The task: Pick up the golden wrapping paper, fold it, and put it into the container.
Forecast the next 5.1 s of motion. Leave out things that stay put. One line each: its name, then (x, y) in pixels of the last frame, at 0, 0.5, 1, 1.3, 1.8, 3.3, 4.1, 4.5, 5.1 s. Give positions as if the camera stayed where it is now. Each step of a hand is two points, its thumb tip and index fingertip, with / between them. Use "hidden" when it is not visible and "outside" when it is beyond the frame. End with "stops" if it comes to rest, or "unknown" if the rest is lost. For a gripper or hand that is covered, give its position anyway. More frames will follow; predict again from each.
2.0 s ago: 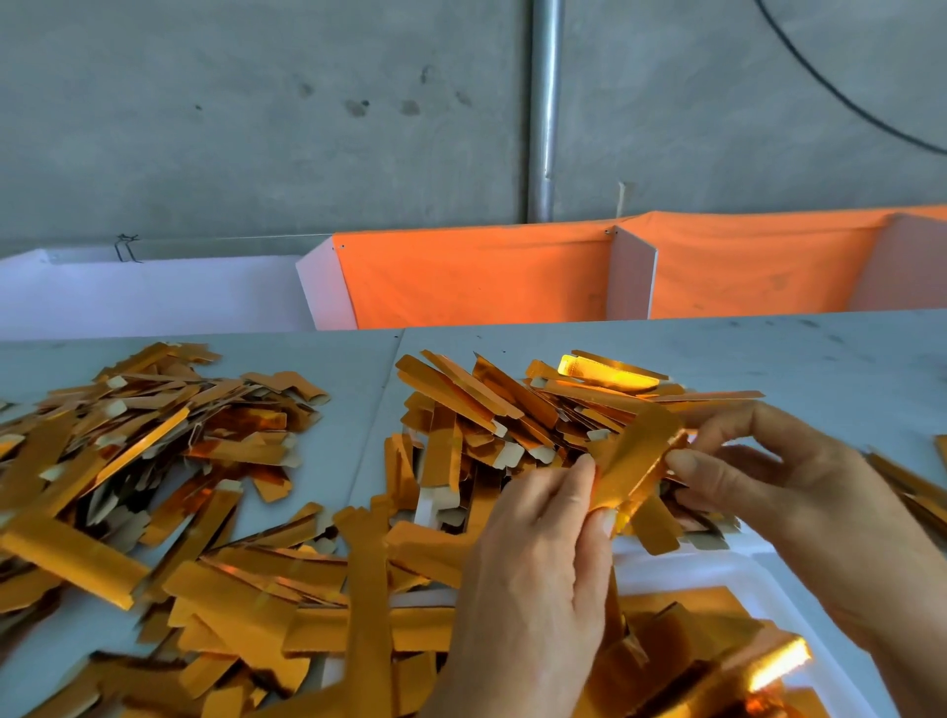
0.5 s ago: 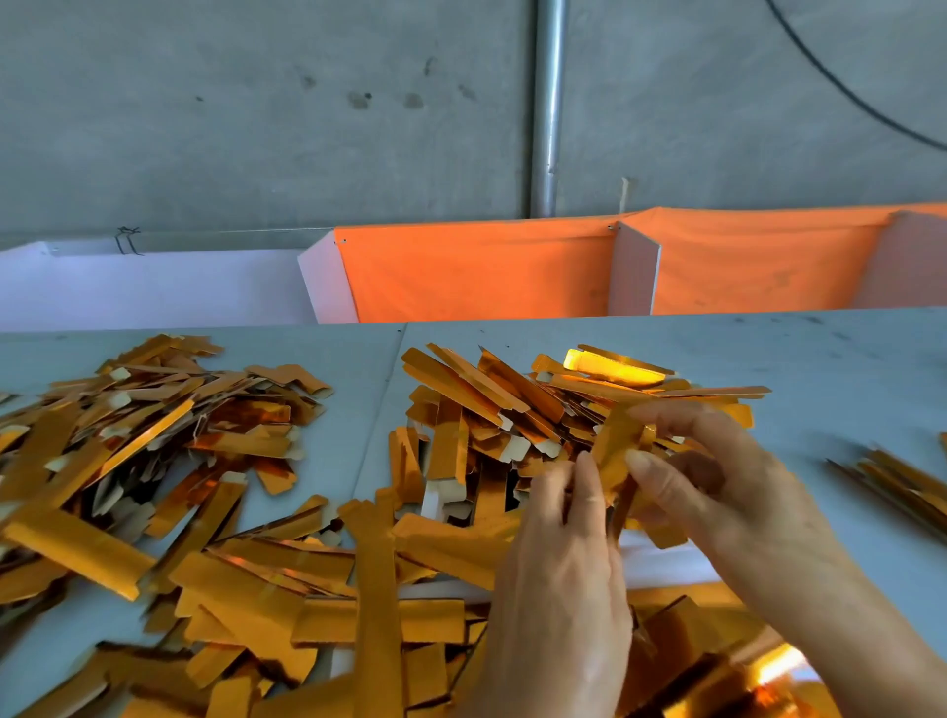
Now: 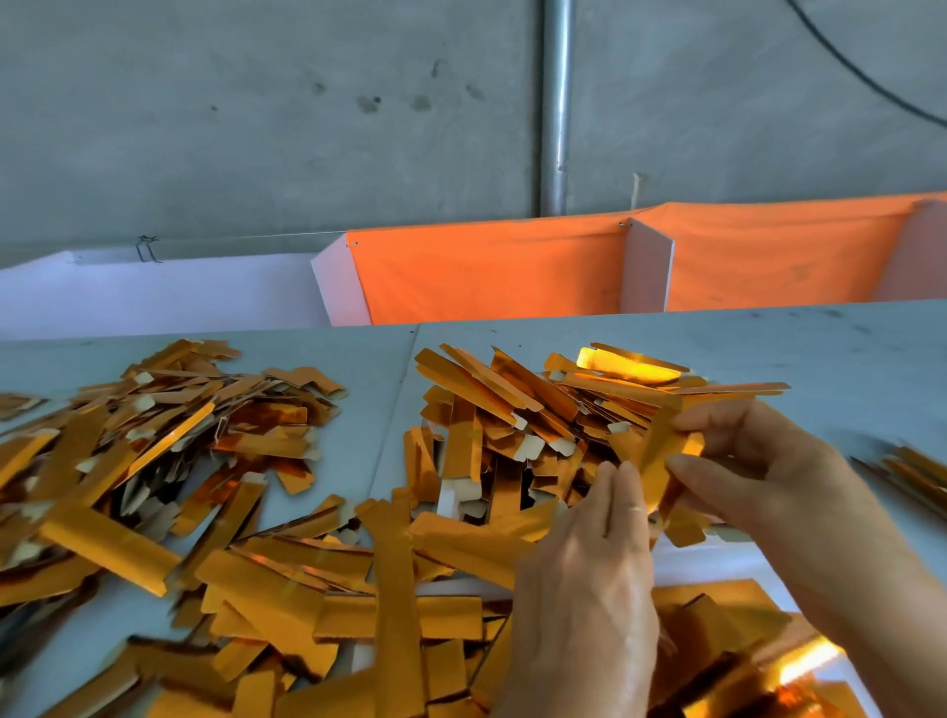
golden foil paper box blank: (661, 462) (662, 463) (648, 457) (640, 462) (632, 474) (650, 512) (654, 535) (656, 519) (660, 505)
left hand: (642, 583)/(620, 490) (459, 524)/(466, 433) (620, 574)/(600, 474) (621, 532)/(591, 464) (625, 588)/(594, 507) (707, 541)/(694, 441) (647, 508)/(692, 493) (651, 513)/(682, 488) (675, 578)/(657, 460)
right hand: (667, 456)/(668, 431) (684, 441)/(681, 427) (656, 458)/(675, 457) (667, 461)/(666, 456) (641, 467)/(649, 467) (686, 448)/(674, 456) (721, 480)/(691, 473) (705, 477)/(677, 482) (679, 454)/(667, 482)

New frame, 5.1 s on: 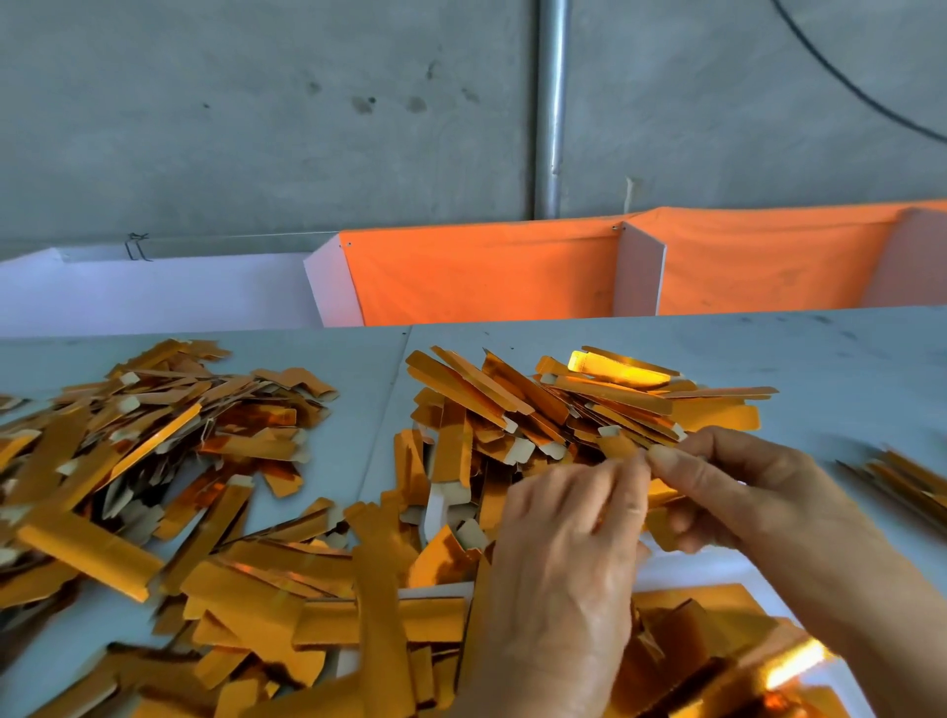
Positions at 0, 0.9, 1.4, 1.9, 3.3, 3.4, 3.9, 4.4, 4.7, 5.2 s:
golden foil paper box blank: (645, 511) (651, 489) (643, 501) (635, 517) (632, 527) (633, 526) (634, 530) (638, 532) (630, 527) (638, 525)
left hand: (661, 583)/(643, 465) (682, 559)/(654, 416) (668, 532)/(670, 436) (670, 542)/(643, 495) (655, 555)/(653, 509) (656, 554)/(651, 505) (660, 562)/(661, 506) (651, 553)/(663, 482) (653, 549)/(684, 503) (665, 549)/(676, 482)
right hand: (665, 460)/(653, 487) (700, 477)/(663, 470) (733, 501)/(678, 469) (699, 513)/(678, 484) (678, 543)/(668, 506) (673, 531)/(670, 504) (661, 516)/(663, 501) (660, 535)/(664, 506) (716, 511)/(662, 487) (714, 501)/(660, 489)

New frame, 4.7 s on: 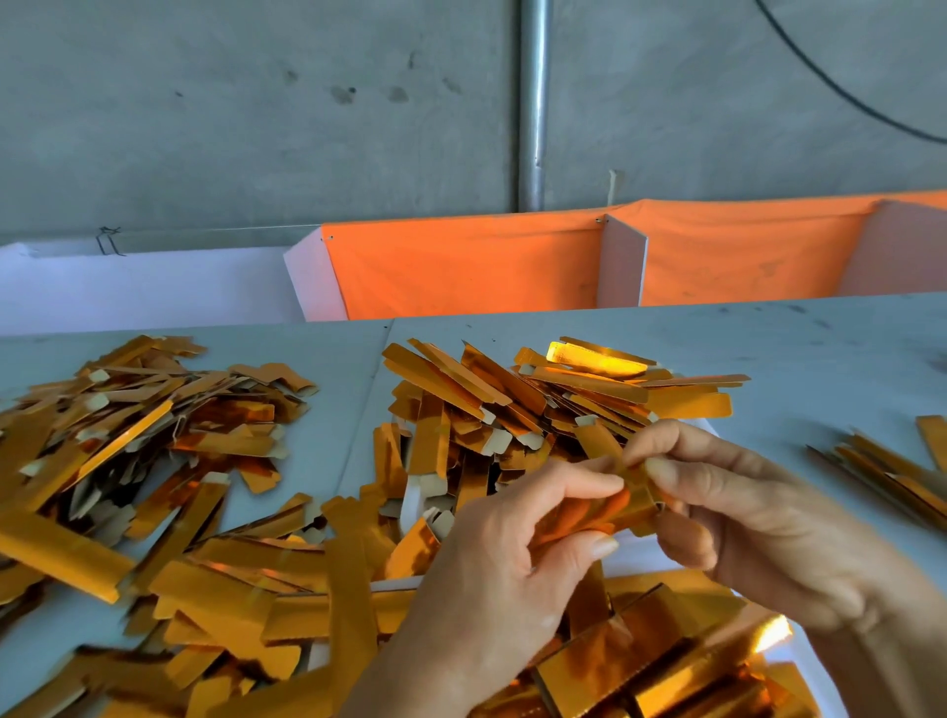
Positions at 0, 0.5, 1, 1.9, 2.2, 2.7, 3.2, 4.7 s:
golden foil paper box blank: (595, 512) (603, 509) (661, 537) (567, 481) (581, 500) (599, 498) (598, 512) (597, 514)
left hand: (619, 533)/(647, 487) (629, 532)/(640, 466) (637, 553)/(668, 517) (551, 467)/(560, 425) (567, 477)/(581, 423) (596, 475)/(600, 427) (580, 478)/(606, 436) (593, 480)/(603, 469)
right hand: (675, 493)/(627, 472) (673, 483)/(626, 474) (657, 464)/(576, 468) (589, 494)/(617, 405) (577, 490)/(589, 493) (607, 477)/(595, 484) (592, 489)/(605, 507) (587, 459)/(592, 486)

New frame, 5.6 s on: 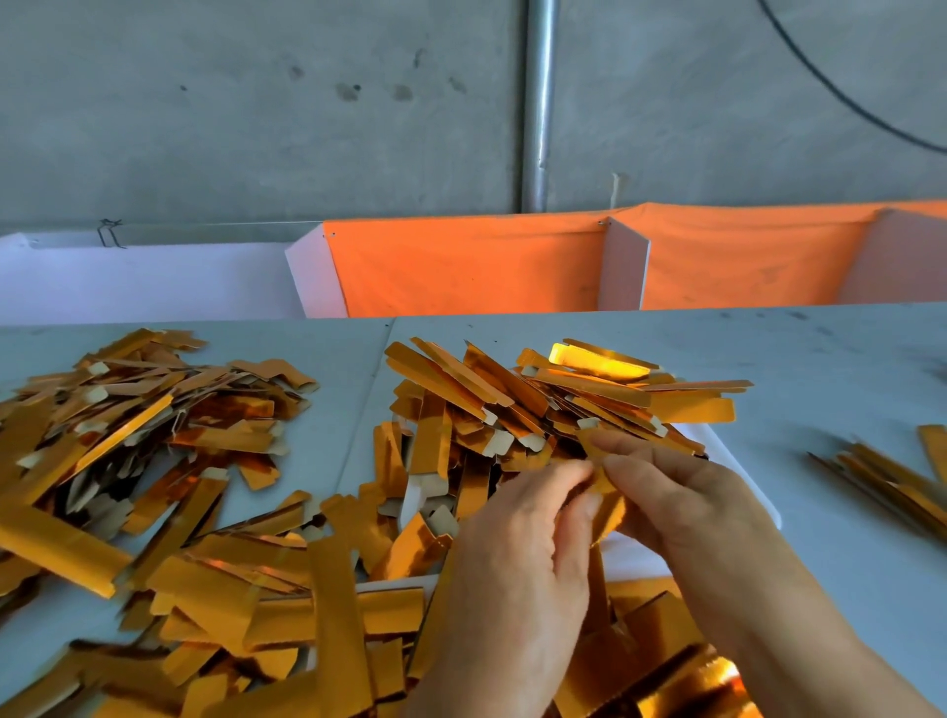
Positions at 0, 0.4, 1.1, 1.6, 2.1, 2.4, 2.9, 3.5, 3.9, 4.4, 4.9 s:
golden foil paper box blank: (605, 508) (602, 509) (598, 500) (593, 504) (586, 509) (567, 483) (569, 490) (573, 505) (584, 512) (577, 509) (583, 521)
left hand: (606, 485)/(618, 450) (592, 483)/(608, 456) (581, 480)/(596, 442) (581, 481)/(599, 445) (661, 537)/(612, 483) (615, 495)/(593, 448) (614, 509)/(616, 468) (618, 524)/(623, 469) (619, 540)/(630, 483) (610, 530)/(618, 472) (620, 538)/(621, 469)
right hand: (599, 460)/(577, 480) (596, 465)/(578, 482) (611, 477)/(595, 457) (595, 471)/(598, 470) (593, 461)/(599, 468) (615, 452)/(600, 432) (621, 449)/(606, 453) (644, 503)/(624, 478) (627, 506)/(629, 497) (625, 475)/(597, 475) (622, 534)/(614, 504)

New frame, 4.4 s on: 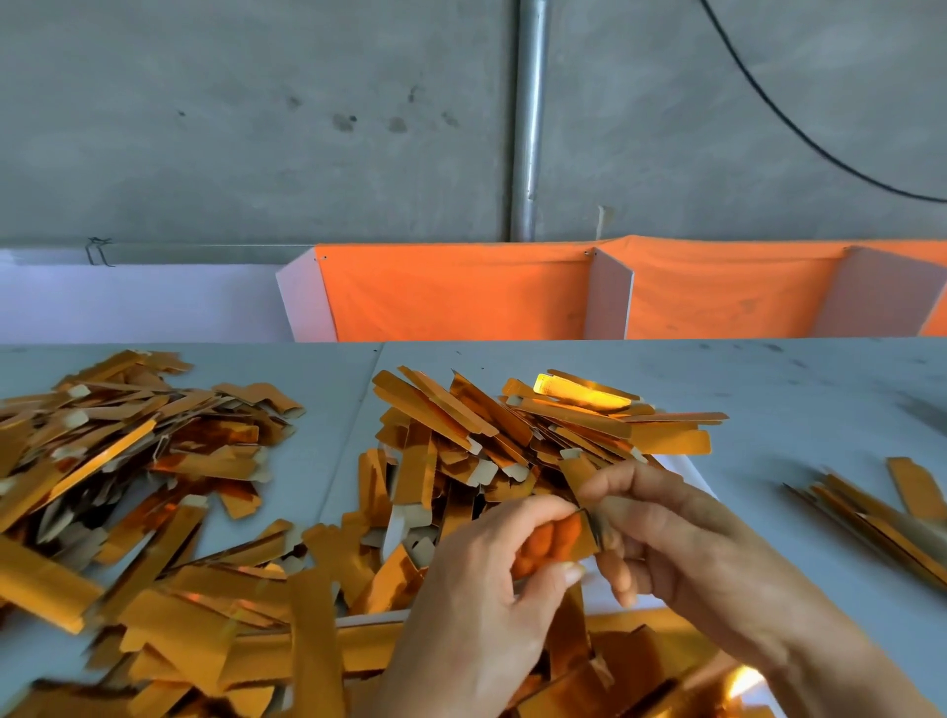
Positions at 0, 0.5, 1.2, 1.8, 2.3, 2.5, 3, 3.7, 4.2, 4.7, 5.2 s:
golden foil paper box blank: (556, 543) (562, 555) (566, 556) (581, 558) (593, 559) (595, 561) (586, 564) (589, 554) (598, 561) (603, 563) (604, 566)
left hand: (589, 565)/(595, 507) (597, 573)/(599, 504) (601, 577)/(596, 498) (609, 572)/(602, 540) (606, 570)/(611, 553) (605, 573)/(616, 552) (620, 574)/(630, 550) (622, 576)/(608, 543) (611, 571)/(618, 553) (620, 575)/(617, 562) (608, 575)/(617, 564)
right hand: (602, 510)/(575, 510) (598, 569)/(591, 538) (609, 556)/(591, 535) (617, 574)/(592, 535) (610, 565)/(603, 536) (617, 561)/(607, 540) (650, 539)/(616, 534) (640, 569)/(619, 527) (615, 556)/(610, 538) (630, 565)/(611, 538) (619, 564)/(608, 540)

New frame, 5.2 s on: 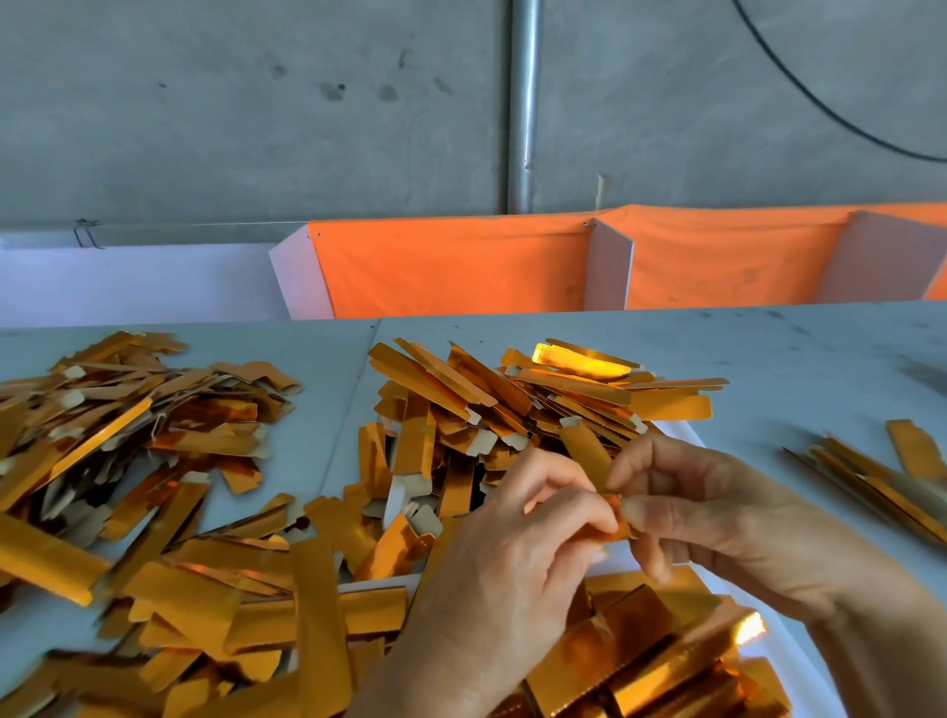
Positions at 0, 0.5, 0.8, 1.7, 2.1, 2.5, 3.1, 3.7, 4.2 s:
golden foil paper box blank: (604, 527) (593, 523) (581, 508) (570, 508) (569, 548) (571, 562) (562, 501) (572, 510) (559, 503)
left hand: (608, 536)/(616, 525) (611, 535)/(622, 514) (609, 528)/(610, 484) (617, 532)/(598, 443) (587, 491)/(584, 485) (587, 485)/(582, 502) (616, 519)/(581, 465) (564, 487)/(581, 451) (585, 495)/(585, 471)
right hand: (619, 524)/(608, 502) (616, 510)/(596, 491) (612, 497)/(608, 478) (609, 505)/(604, 484) (584, 523)/(580, 506) (586, 526)/(577, 503) (584, 480)/(574, 477) (575, 484)/(589, 506) (577, 482)/(564, 489)

